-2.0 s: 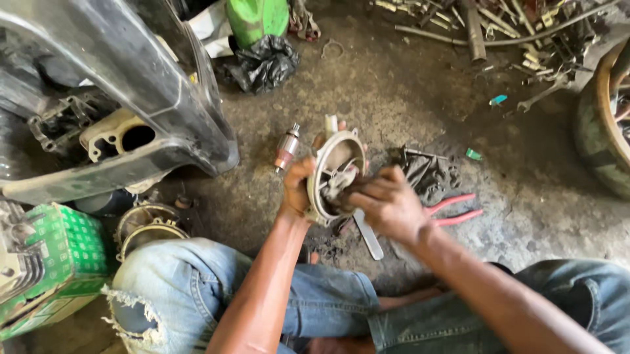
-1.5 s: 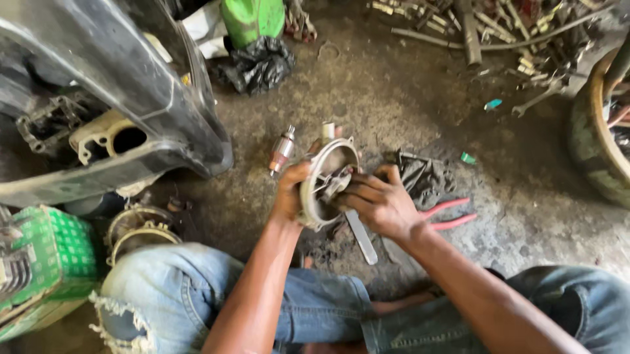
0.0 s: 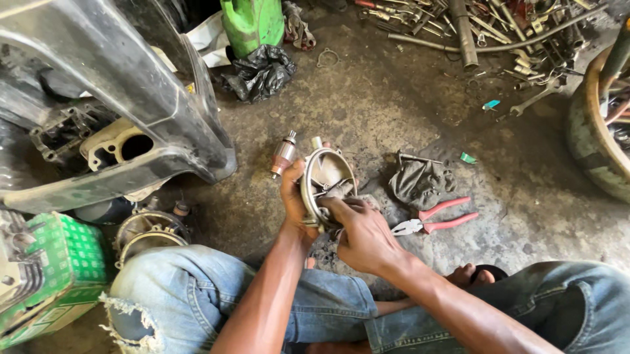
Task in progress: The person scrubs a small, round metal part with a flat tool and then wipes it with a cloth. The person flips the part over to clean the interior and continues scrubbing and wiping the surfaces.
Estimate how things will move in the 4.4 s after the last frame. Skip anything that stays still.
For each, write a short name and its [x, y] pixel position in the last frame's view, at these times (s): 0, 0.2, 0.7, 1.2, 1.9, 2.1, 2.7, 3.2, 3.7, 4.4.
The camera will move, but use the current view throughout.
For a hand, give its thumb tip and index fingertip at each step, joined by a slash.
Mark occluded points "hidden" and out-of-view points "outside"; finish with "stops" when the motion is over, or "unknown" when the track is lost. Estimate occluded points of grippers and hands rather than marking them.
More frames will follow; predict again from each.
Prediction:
small dirty beige cloth: [335, 210] [332, 191] [353, 172] [351, 183] [347, 186] [347, 197] [343, 201] [345, 199] [366, 190] [352, 175]
left hand: [297, 159]/[329, 146] [288, 161]/[326, 147] [287, 158]/[326, 142] [290, 158]/[332, 151] [297, 165]/[341, 148] [309, 168]/[346, 152] [305, 166]/[346, 152] [308, 166]/[348, 154] [305, 169]/[340, 147] [293, 168]/[343, 153]
right hand: [348, 233]/[321, 200] [349, 234]/[320, 200] [381, 220]/[359, 177] [370, 213]/[332, 201] [361, 216]/[338, 183] [350, 218]/[332, 186] [347, 210]/[340, 188] [348, 197]/[347, 190] [378, 178]/[369, 166] [362, 194]/[351, 180]

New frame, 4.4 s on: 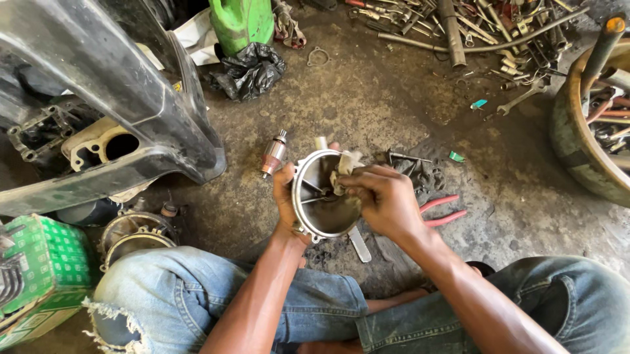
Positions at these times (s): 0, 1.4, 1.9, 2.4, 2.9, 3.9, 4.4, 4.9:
round metal housing cover: [326, 194] [329, 197] [331, 198] [330, 198] [335, 208] [330, 201] [323, 196] [329, 201]
small dirty beige cloth: [345, 173] [339, 197] [338, 192] [339, 203] [333, 187] [334, 185] [342, 175] [342, 181]
left hand: [285, 166]/[336, 151] [298, 163]/[345, 159] [300, 164]/[344, 159] [300, 159]/[349, 159] [311, 161]/[340, 174] [294, 158]/[340, 162] [287, 152]/[341, 159] [299, 157]/[341, 168]
right hand: [354, 192]/[343, 178] [339, 183]/[343, 175] [333, 193]/[340, 182] [355, 206]/[335, 196] [338, 187]/[345, 171] [338, 198]/[317, 175] [366, 198]/[337, 175] [360, 208]/[331, 189]

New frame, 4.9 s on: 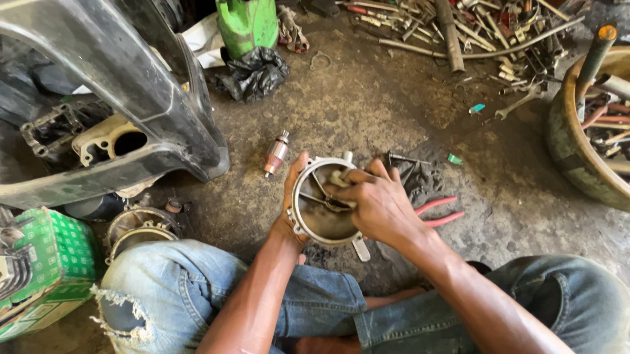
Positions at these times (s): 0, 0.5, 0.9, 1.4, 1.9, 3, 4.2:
small dirty beige cloth: [341, 181] [342, 180] [341, 179] [313, 200] [327, 196] [327, 190] [320, 180]
left hand: [299, 158]/[340, 169] [300, 157]/[347, 168] [296, 156]/[340, 163] [290, 162]/[340, 160] [312, 163]/[333, 167] [305, 159]/[336, 161] [291, 157]/[329, 164]
right hand: [357, 207]/[330, 189] [348, 210]/[319, 174] [355, 215]/[336, 189] [333, 228]/[307, 186] [343, 224]/[336, 185] [340, 224]/[326, 185] [333, 217]/[321, 190]

